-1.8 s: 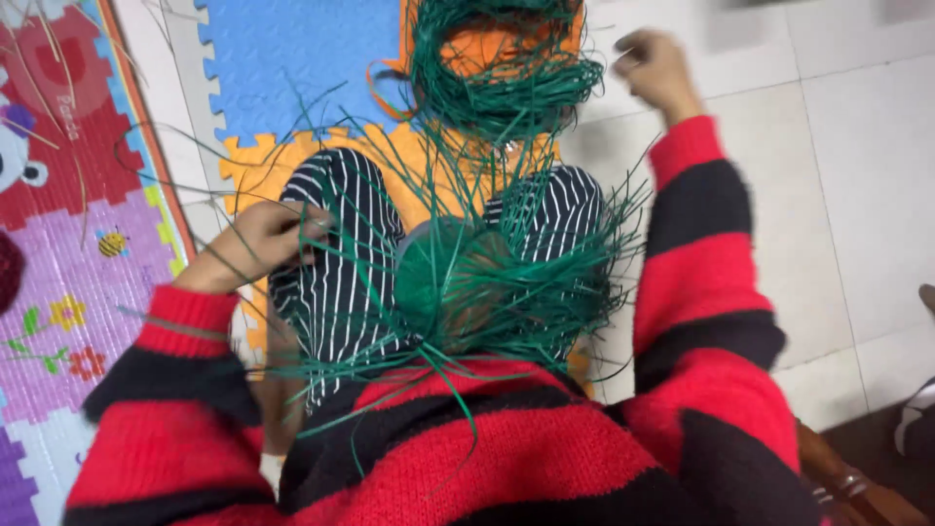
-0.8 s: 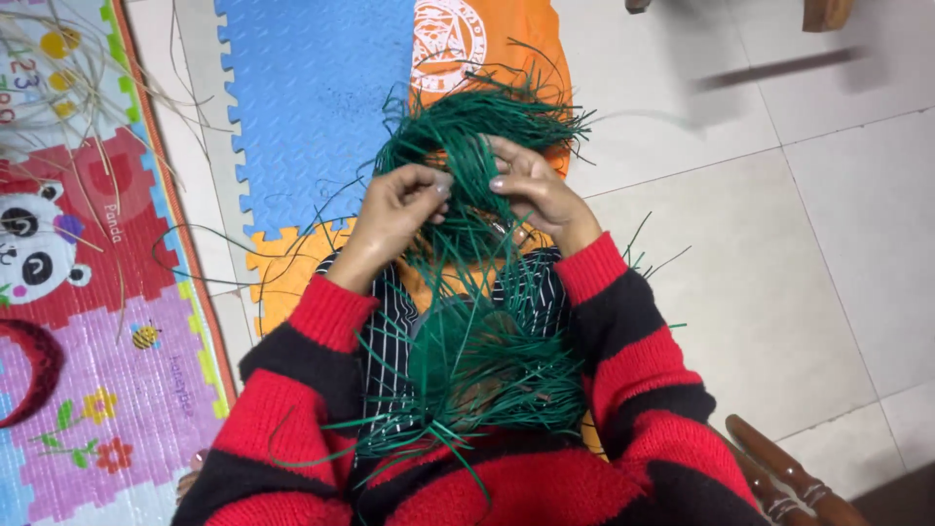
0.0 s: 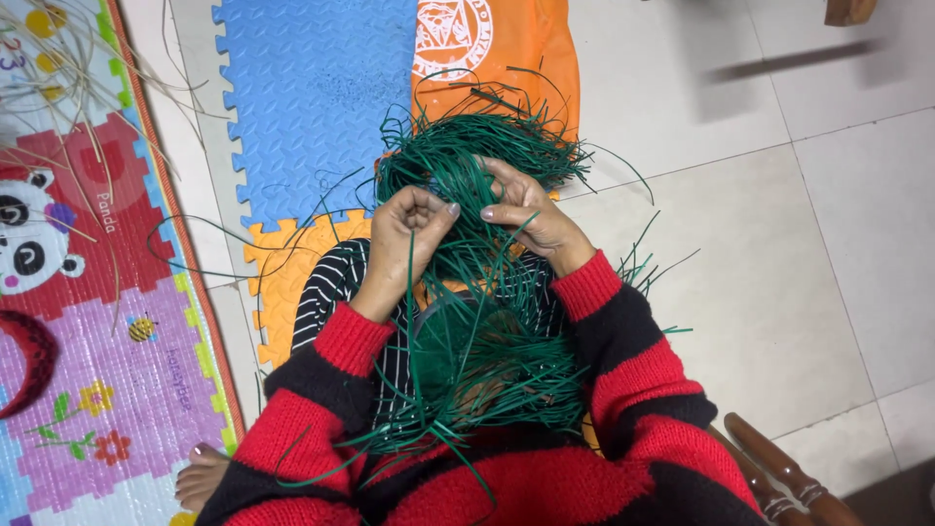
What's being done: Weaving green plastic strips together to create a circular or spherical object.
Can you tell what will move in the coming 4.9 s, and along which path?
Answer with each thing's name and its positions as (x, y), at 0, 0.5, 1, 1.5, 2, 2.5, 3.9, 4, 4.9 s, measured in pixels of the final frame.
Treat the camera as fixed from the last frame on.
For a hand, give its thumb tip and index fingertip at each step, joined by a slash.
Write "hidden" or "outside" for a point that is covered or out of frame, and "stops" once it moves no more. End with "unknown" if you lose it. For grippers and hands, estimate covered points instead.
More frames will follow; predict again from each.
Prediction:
bundle of green plastic strips: (465, 168) (463, 170) (459, 170) (458, 168) (458, 170) (457, 168) (535, 124) (530, 114) (516, 83)
left hand: (453, 213)/(445, 207) (455, 221)/(453, 212) (452, 235)/(447, 228) (450, 241)/(451, 230) (444, 225)/(445, 210) (445, 224)/(443, 221) unknown
right hand: (485, 220)/(477, 165) (477, 224)/(469, 169) (479, 221)/(478, 169) (476, 221)/(476, 173) (475, 224)/(475, 176) (470, 232)/(470, 186) (503, 203)/(507, 178) (505, 168)/(515, 150) (510, 117)/(501, 102)

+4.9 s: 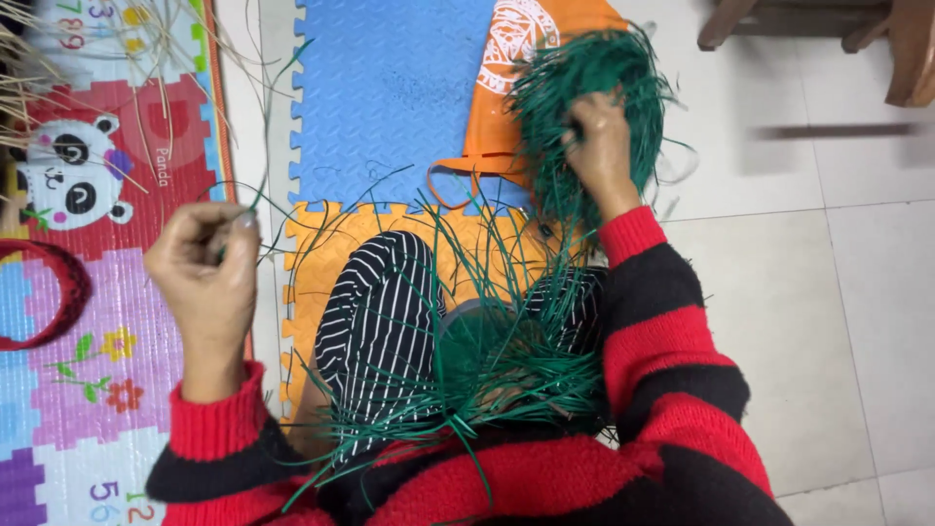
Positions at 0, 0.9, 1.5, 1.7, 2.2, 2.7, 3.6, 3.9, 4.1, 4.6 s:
bundle of green plastic strips: (587, 110) (530, 232) stops
single green plastic strip: (264, 168) (562, 482) (572, 386) (579, 425) (540, 460) (621, 410) (516, 425) (654, 439) (694, 445) (752, 367)
left hand: (247, 225)/(245, 217) (551, 481)/(553, 492) (497, 452)/(495, 454) (482, 457)/(484, 456) (529, 469)/(531, 463) (489, 504)/(495, 497) (435, 379)/(434, 379) (310, 339)/(310, 339) (273, 355)/(272, 357) (318, 468)/(314, 468)
right hand: (573, 140)/(568, 125) (564, 442)/(567, 454) (676, 307)/(670, 310) (678, 369)/(672, 379) (559, 460)/(542, 452) (758, 345)/(742, 334) (609, 462)/(587, 463) (768, 466)/(758, 489) (888, 488)/(878, 501) (916, 428)/(893, 429)

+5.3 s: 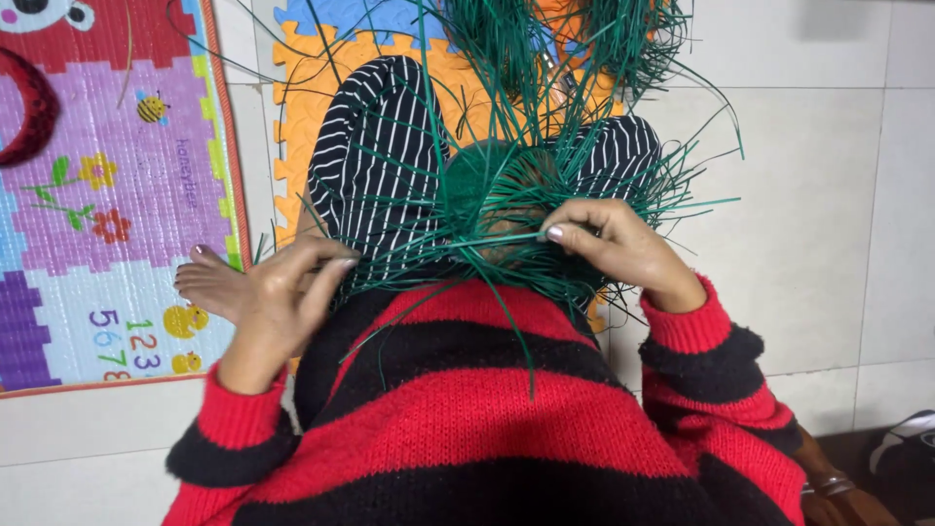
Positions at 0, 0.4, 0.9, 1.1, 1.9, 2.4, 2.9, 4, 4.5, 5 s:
single green plastic strip: (460, 244) (458, 242) (462, 229) (460, 231) (455, 230) (405, 249) (398, 253) (442, 239) (442, 237) (427, 241)
left hand: (349, 264)/(352, 260) (421, 251)/(428, 240) (431, 242)/(438, 235) (431, 247)/(436, 238) (417, 252)/(412, 256) (326, 287)/(316, 293) (302, 297)/(287, 303) (398, 255)/(396, 261) (394, 258)/(393, 263) (371, 263)/(368, 266)
right hand: (549, 235)/(538, 242) (490, 236)/(486, 234) (486, 233)/(483, 220) (486, 226)/(483, 220) (481, 225)/(482, 221) (481, 224)/(480, 220) (481, 227)/(482, 220) stops

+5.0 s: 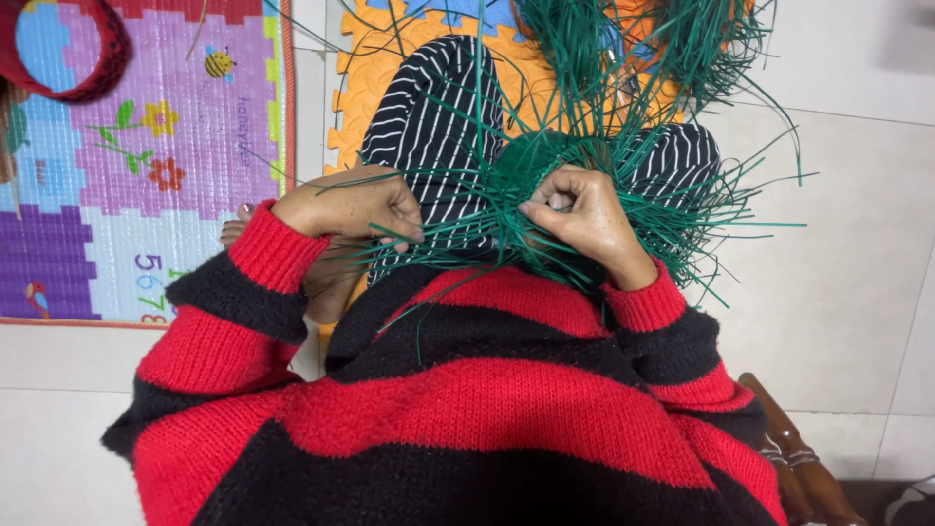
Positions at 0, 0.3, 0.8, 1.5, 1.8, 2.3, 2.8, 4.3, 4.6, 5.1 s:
single green plastic strip: (472, 224) (466, 223) (509, 218) (500, 217) (498, 207) (499, 210) (500, 207) hidden hidden hidden
left hand: (414, 238)/(410, 241) (410, 238)/(403, 242) (489, 227)/(489, 218) (491, 219)/(493, 221) (489, 216)/(493, 215) (484, 224)/(494, 216) (492, 228)/(496, 212) (498, 217)/(489, 225) stops
right hand: (529, 211)/(535, 208) (526, 212)/(532, 208) (527, 214)/(533, 209) (508, 213)/(510, 213) (510, 201)/(519, 200) (503, 215)/(518, 210) (507, 210)/(507, 199) (530, 208)/(535, 197) (523, 224)/(535, 223) (541, 272)/(549, 277)

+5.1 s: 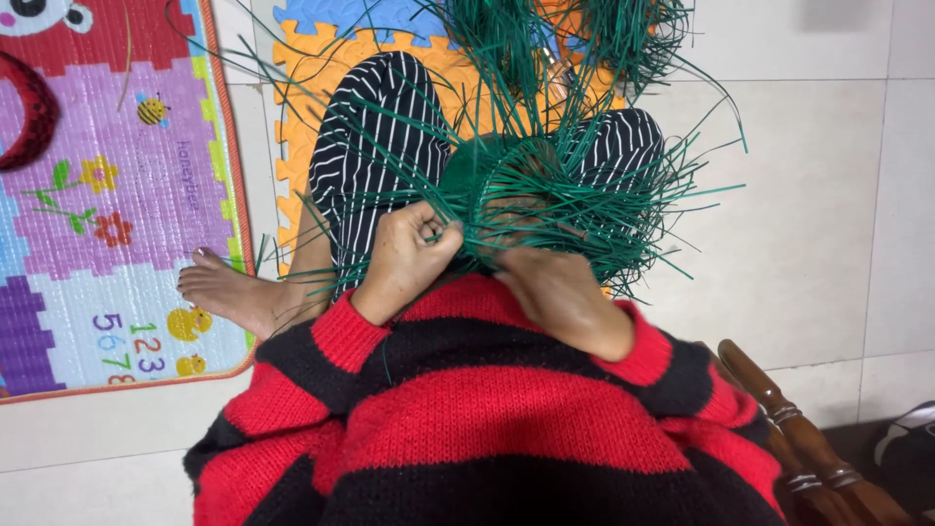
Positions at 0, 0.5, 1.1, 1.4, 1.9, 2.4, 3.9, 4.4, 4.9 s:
left hand: (455, 227)/(449, 239) (449, 224)/(444, 238) (509, 365)/(531, 333) (521, 338)/(529, 325) (512, 337)/(511, 331) (499, 316)/(505, 292) (142, 207)/(150, 212) (296, 156)/(292, 153) (290, 158)/(282, 160)
right hand: (500, 274)/(510, 278) (722, 312)/(713, 312) (570, 342)/(576, 344) (525, 330)/(551, 337) (509, 336)/(539, 347) (532, 299)/(512, 295) (546, 209)/(546, 205) (537, 217)/(540, 215) (548, 213)/(549, 210)

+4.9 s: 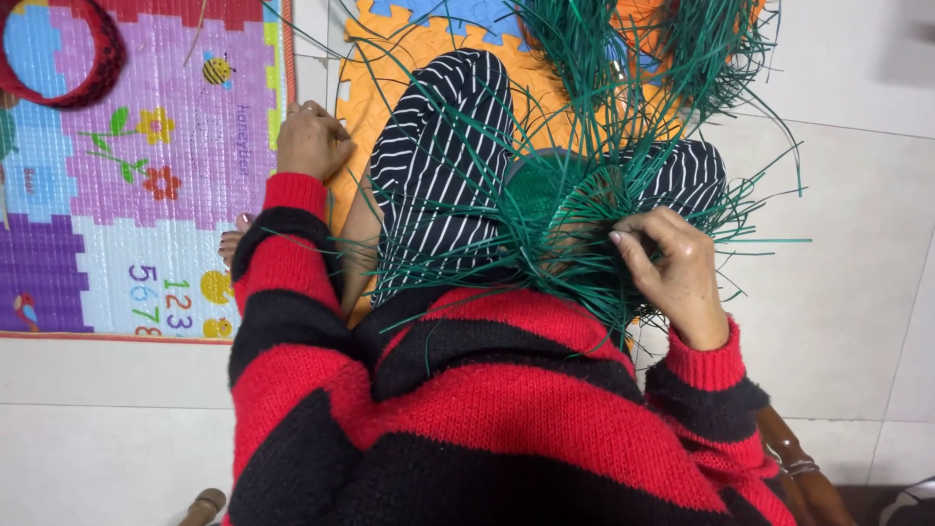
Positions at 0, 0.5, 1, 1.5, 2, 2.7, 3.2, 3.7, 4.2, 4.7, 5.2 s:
single green plastic strip: hidden (276, 65) (271, 57) outside (739, 229) (722, 280) (625, 195) (525, 258) (567, 219) (696, 176) (551, 285)
left hand: (348, 134)/(340, 135) (335, 85)/(337, 72) (306, 110)/(309, 104) (213, 36)/(215, 22) (543, 269)/(542, 269) (561, 253)/(557, 258) (516, 277)/(512, 281) (507, 257)/(510, 261) (527, 260)/(523, 263) (509, 286)/(509, 286) (528, 282)/(534, 277)
right hand: (616, 234)/(618, 231) (636, 224)/(637, 217) (639, 233)/(640, 228) (652, 248)/(653, 244) (541, 243)/(538, 233) (577, 209)/(579, 217) (812, 62)/(817, 49) (575, 260)/(546, 247) (627, 162)/(608, 164) (888, 64)/(889, 44) (563, 289)/(584, 297)

